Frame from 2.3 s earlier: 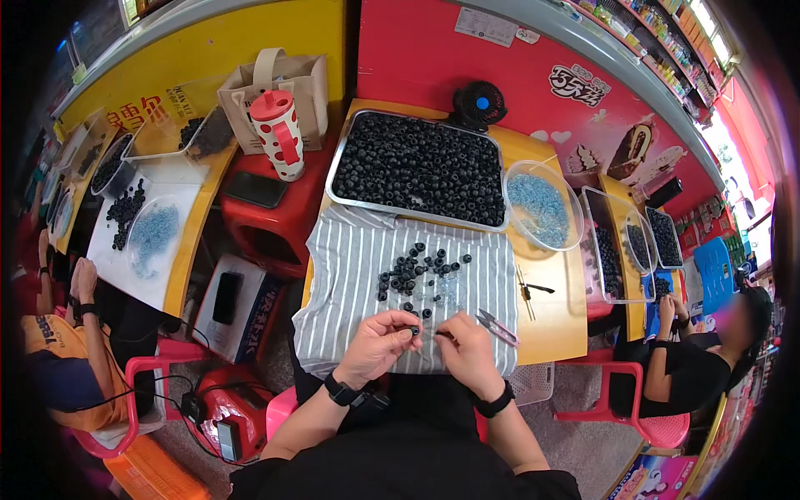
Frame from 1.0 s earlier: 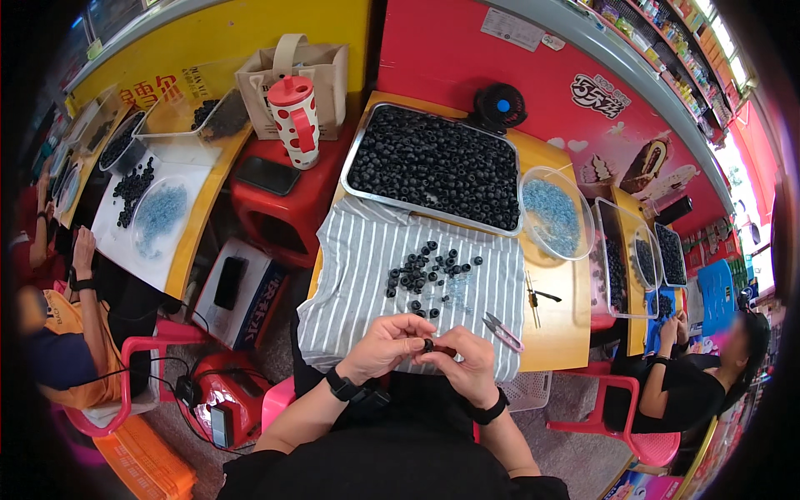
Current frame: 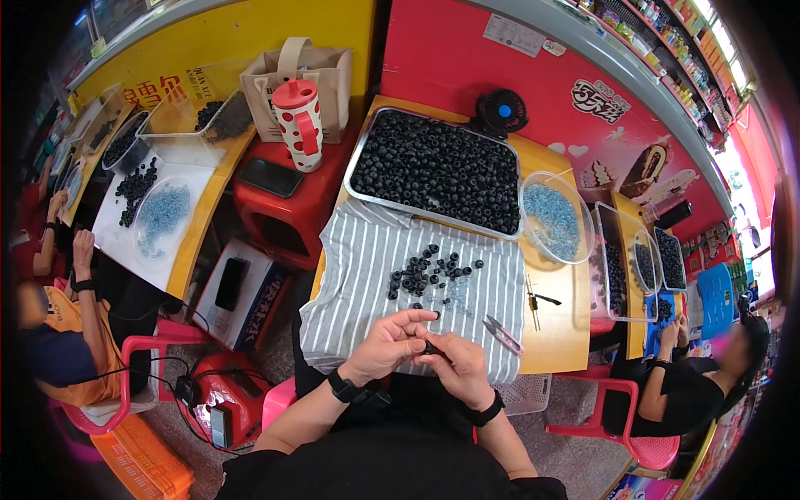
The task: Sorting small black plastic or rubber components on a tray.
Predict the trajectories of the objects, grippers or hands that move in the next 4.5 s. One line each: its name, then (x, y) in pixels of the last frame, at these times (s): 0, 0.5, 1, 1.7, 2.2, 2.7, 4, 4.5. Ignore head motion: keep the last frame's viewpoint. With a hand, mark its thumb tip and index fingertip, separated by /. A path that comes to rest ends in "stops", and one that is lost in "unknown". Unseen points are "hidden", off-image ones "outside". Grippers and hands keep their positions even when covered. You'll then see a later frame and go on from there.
black plastic ring: (429, 347) (428, 349) (434, 346) (436, 348) (428, 342) hidden (440, 359) hidden
left hand: (421, 342)/(434, 317) (421, 343)/(436, 322) (426, 340)/(438, 315) (427, 346)/(439, 318) (423, 343)/(442, 319) (454, 365)/(461, 343) (434, 361)/(444, 346) (440, 360)/(448, 343)
right hand: (422, 357)/(425, 335) (420, 354)/(424, 341) (428, 355)/(431, 335) (428, 358)/(431, 337) (434, 348)/(435, 339) (426, 359)/(427, 346) (448, 347)/(439, 353) (498, 341)/(492, 343)

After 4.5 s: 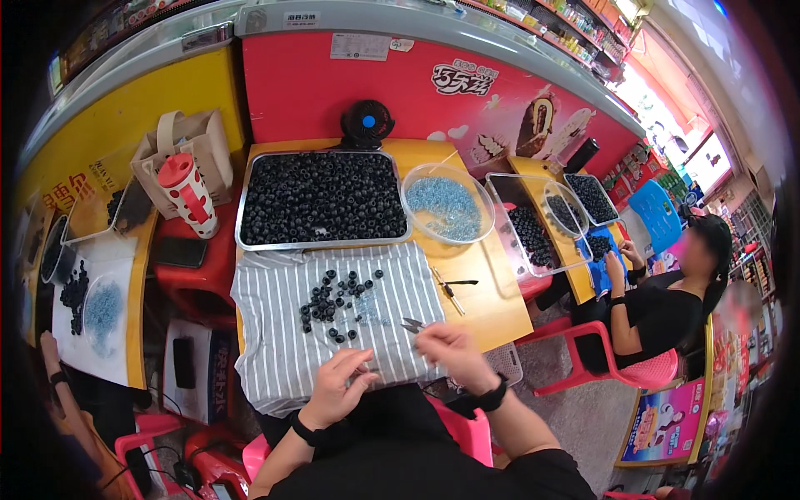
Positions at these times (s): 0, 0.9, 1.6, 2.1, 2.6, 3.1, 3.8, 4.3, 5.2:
black plastic ring: (351, 334) hidden (349, 354) (342, 353) (346, 356) hidden hidden hidden hidden
left hand: (372, 374)/(373, 356) (342, 354)/(348, 347) (346, 360)/(353, 347) (340, 358)/(345, 348) (343, 361)/(347, 347) (361, 353)/(364, 340) (357, 351)/(362, 343) (356, 351)/(361, 342) (362, 345)/(365, 352)
right hand: (420, 339)/(416, 342) (359, 345)/(363, 340) (370, 315)/(366, 314) (387, 348)/(385, 344) (376, 332)/(374, 328) (376, 348)/(372, 343) (374, 348)/(369, 345) (373, 350)/(370, 347) (378, 347)/(377, 346)

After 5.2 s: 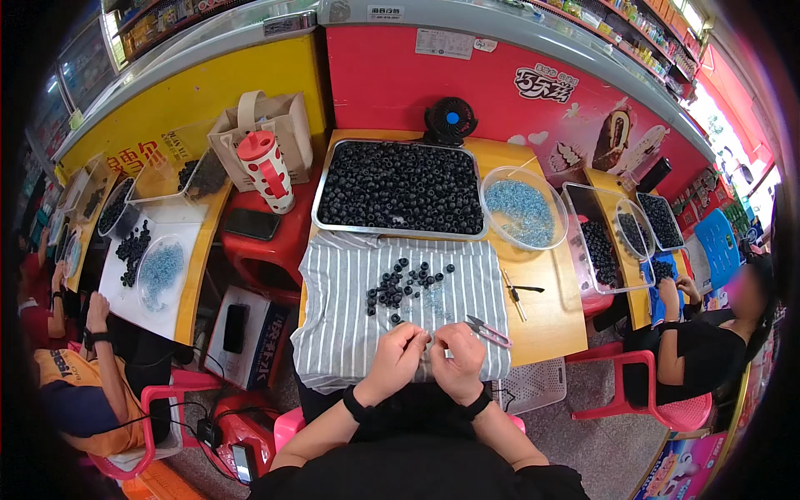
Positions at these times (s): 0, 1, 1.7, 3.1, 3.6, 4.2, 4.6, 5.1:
left hand: (423, 335)/(425, 342) (415, 348)/(419, 336) (401, 343)/(411, 331) (405, 346)/(415, 330) (404, 347)/(414, 332) (406, 350)/(417, 340) (406, 358)/(418, 351) (402, 348)/(412, 338)
right hand: (439, 340)/(438, 338) (450, 352)/(450, 349) (466, 416)/(465, 389) outside (449, 352)/(453, 348) (417, 352)/(419, 349) (414, 359)/(422, 358) (441, 346)/(446, 338)

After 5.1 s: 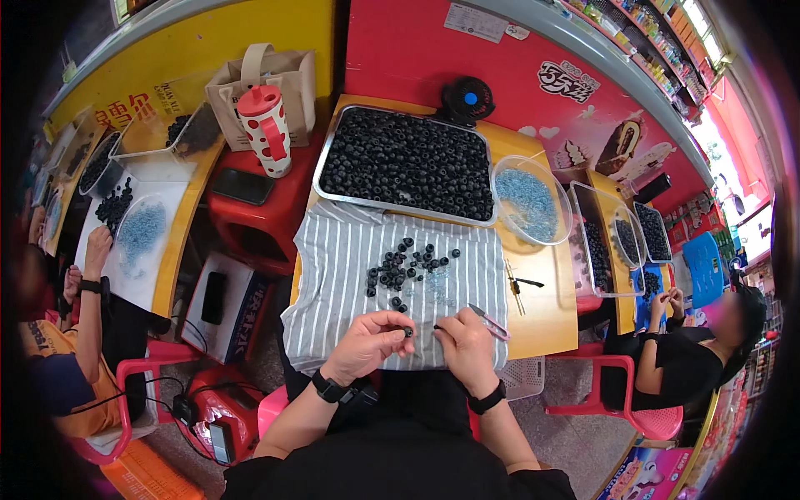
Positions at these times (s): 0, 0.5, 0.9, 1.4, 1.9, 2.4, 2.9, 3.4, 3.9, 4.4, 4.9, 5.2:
black plastic ring: (408, 331) (413, 338) (414, 337) (413, 338) (411, 342) (412, 341) (406, 348) hidden hidden hidden hidden hidden
black plastic ring: (402, 307) (402, 307) (402, 307) (402, 307) (402, 307) (402, 307) (402, 307) (402, 307) (402, 307) (416, 335) (404, 328) (401, 329)
small black cap: (436, 327) (415, 336) (416, 337) (414, 337) hidden hidden hidden hidden hidden hidden hidden hidden
left hand: (401, 334)/(412, 324) (404, 338)/(415, 327) (405, 338)/(417, 329) (405, 338)/(417, 329) (404, 340)/(416, 309) (403, 340)/(415, 310) (399, 345)/(414, 319) (399, 337)/(415, 318) (400, 360)/(402, 363) (404, 334)/(408, 325) (397, 326)/(410, 319) (396, 327)/(407, 320)
right hand: (439, 334)/(444, 325) (417, 345)/(421, 342) (417, 346)/(421, 343) (416, 347)/(418, 344) (410, 352)/(406, 336) (407, 348)/(404, 336) (403, 355)/(399, 343) (596, 272)/(603, 261) (420, 322)/(422, 307) (419, 339)/(423, 330) (427, 282)/(430, 275) (426, 306)/(435, 305)

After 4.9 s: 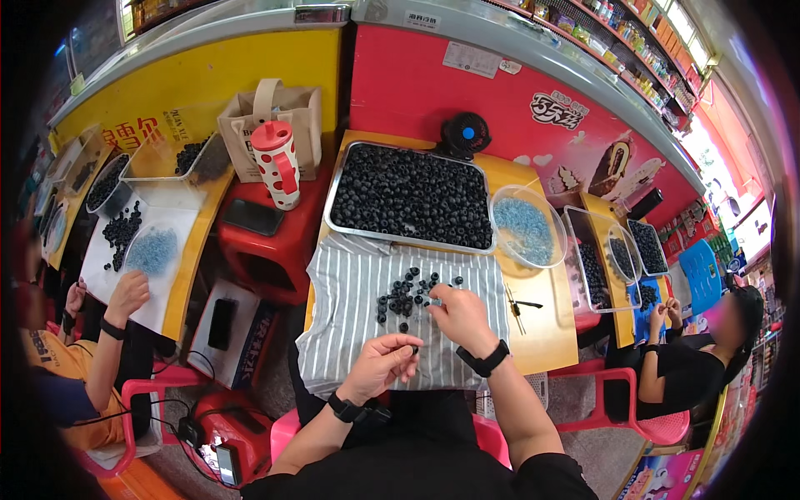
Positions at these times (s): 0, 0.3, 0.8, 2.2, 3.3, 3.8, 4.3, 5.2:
left hand: (406, 349)/(418, 343) (405, 350)/(415, 343) (403, 351)/(412, 341) (418, 352)/(422, 337) (430, 349)/(433, 348) (435, 353)/(442, 346) stops
right hand: (433, 308)/(435, 301) (432, 331)/(440, 329) (464, 329)/(465, 323) (451, 355)/(454, 350) stops

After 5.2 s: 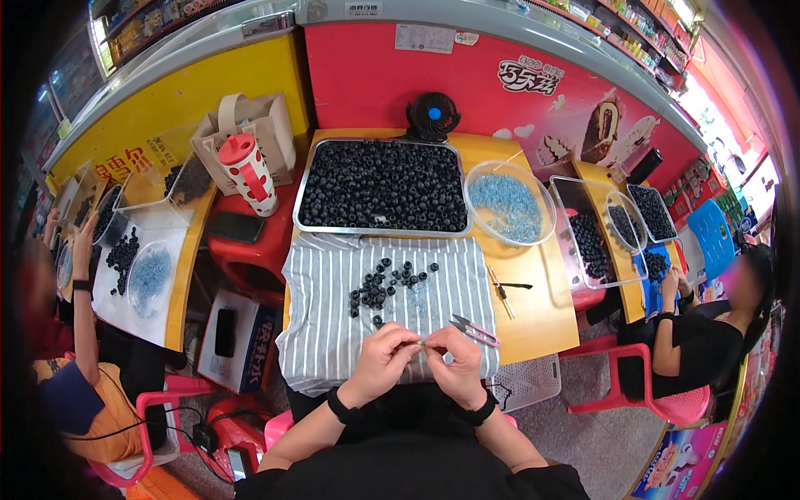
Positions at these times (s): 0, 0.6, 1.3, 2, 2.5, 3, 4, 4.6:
left hand: (415, 347)/(418, 341) (412, 337)/(416, 337) (374, 331)/(374, 324) (390, 345)/(396, 334) (399, 354)/(412, 350) (385, 347)/(399, 345) (380, 347)/(389, 338) (381, 347)/(390, 337)
right hand: (430, 347)/(430, 346) (435, 347)/(434, 345) (436, 345)/(435, 342) (433, 348)/(433, 348) (409, 359)/(409, 355) (425, 345)/(423, 342) (434, 343)/(435, 339) (409, 353)/(410, 348)

